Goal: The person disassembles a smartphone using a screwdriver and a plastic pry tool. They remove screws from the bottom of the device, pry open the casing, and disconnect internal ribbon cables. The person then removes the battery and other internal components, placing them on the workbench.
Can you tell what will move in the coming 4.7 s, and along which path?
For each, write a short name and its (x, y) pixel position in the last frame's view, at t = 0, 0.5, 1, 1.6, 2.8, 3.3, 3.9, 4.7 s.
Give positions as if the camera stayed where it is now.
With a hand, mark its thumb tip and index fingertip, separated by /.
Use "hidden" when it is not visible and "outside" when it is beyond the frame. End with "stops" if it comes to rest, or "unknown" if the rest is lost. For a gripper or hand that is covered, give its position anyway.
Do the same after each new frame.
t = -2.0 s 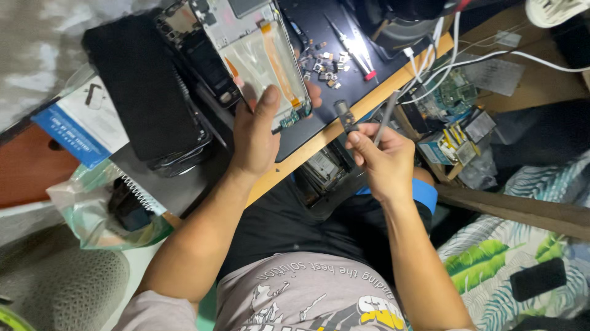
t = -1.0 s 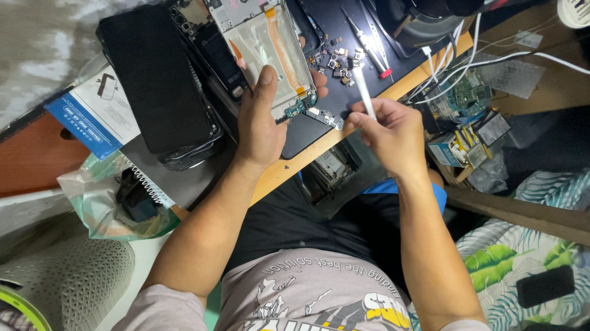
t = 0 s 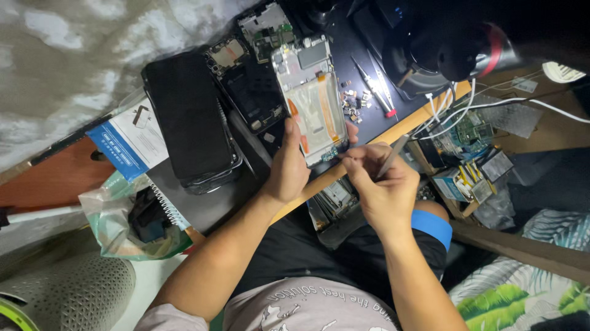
opened smartphone frame: (311, 99) (314, 107) (321, 111) (328, 114) (327, 125) (324, 127) (320, 127) (317, 130)
flat metal pry tool: (389, 161) (373, 169) (386, 155) (384, 143) (337, 168) (340, 161) (356, 152) (330, 161)
orange ribbon cable: (327, 109) (330, 114) (337, 119) (340, 121) (339, 123) (338, 126) (331, 134) (330, 133)
left hand: (285, 119)/(343, 118) (292, 130)/(345, 120) (302, 136)/(350, 124) (306, 132)/(348, 123) (297, 123)/(335, 122) (298, 133)/(334, 129) (296, 126)/(341, 124) (292, 137)/(331, 132)
right hand: (349, 162)/(354, 155) (341, 155)/(348, 147) (345, 153)/(349, 150) (350, 141)/(365, 132) (336, 147)/(342, 144) (335, 160)/(340, 154) (336, 158)/(349, 152) (333, 169)/(338, 161)

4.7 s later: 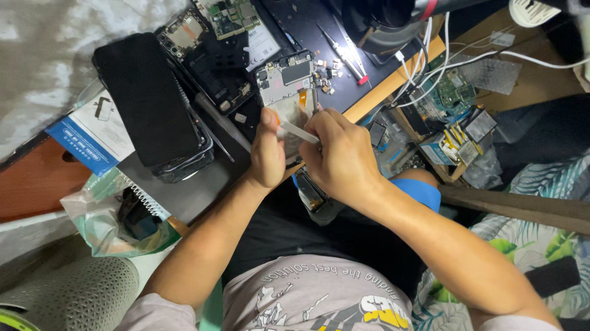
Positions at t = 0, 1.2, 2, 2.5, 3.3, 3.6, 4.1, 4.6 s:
opened smartphone frame: (289, 103) (285, 98) (313, 109) (299, 99) (300, 100) (303, 101) (310, 106) (312, 105)
flat metal pry tool: (304, 135) (330, 126) (348, 110) (347, 134) (380, 168) (368, 189) (373, 155) (333, 159)
orange ribbon cable: (303, 105) (302, 103) (320, 123) (314, 128) (327, 149) (327, 160) (337, 143) (333, 169)
left hand: (262, 113)/(305, 104) (294, 114)/(316, 101) (307, 121)/(333, 111) (301, 114)/(321, 101) (297, 112)/(323, 99) (299, 112)/(324, 97) (301, 119)/(326, 109) (302, 120)/(332, 113)
right hand: (309, 143)/(313, 133) (310, 147)/(301, 133) (332, 106)/(336, 100) (340, 125)/(340, 122) (350, 170)/(359, 169) (345, 186)/(352, 185) (349, 147)/(355, 139) (332, 152)/(322, 142)

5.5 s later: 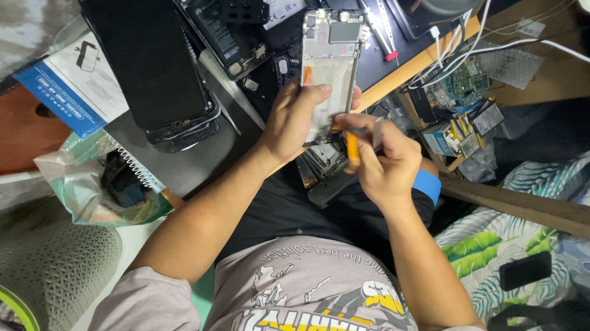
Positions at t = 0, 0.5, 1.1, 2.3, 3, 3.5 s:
opened smartphone frame: (330, 74) (313, 66) (314, 69) (309, 60) (307, 59) (302, 66)
flat metal pry tool: (377, 135) (338, 155) (327, 145) (444, 132) (428, 152) (434, 148)
orange ribbon cable: (352, 147) (341, 136) (337, 125) (359, 104) (357, 103) (338, 94)
left hand: (321, 87)/(350, 79) (313, 77)/(338, 61) (311, 79)/(338, 66) (327, 92)/(338, 43) (339, 96)/(344, 41) (338, 95)/(341, 48)
right hand: (354, 135)/(352, 128) (327, 145)/(327, 131) (326, 149)/(332, 137) (412, 119)/(421, 116) (387, 126)/(401, 121) (385, 128)/(393, 123)

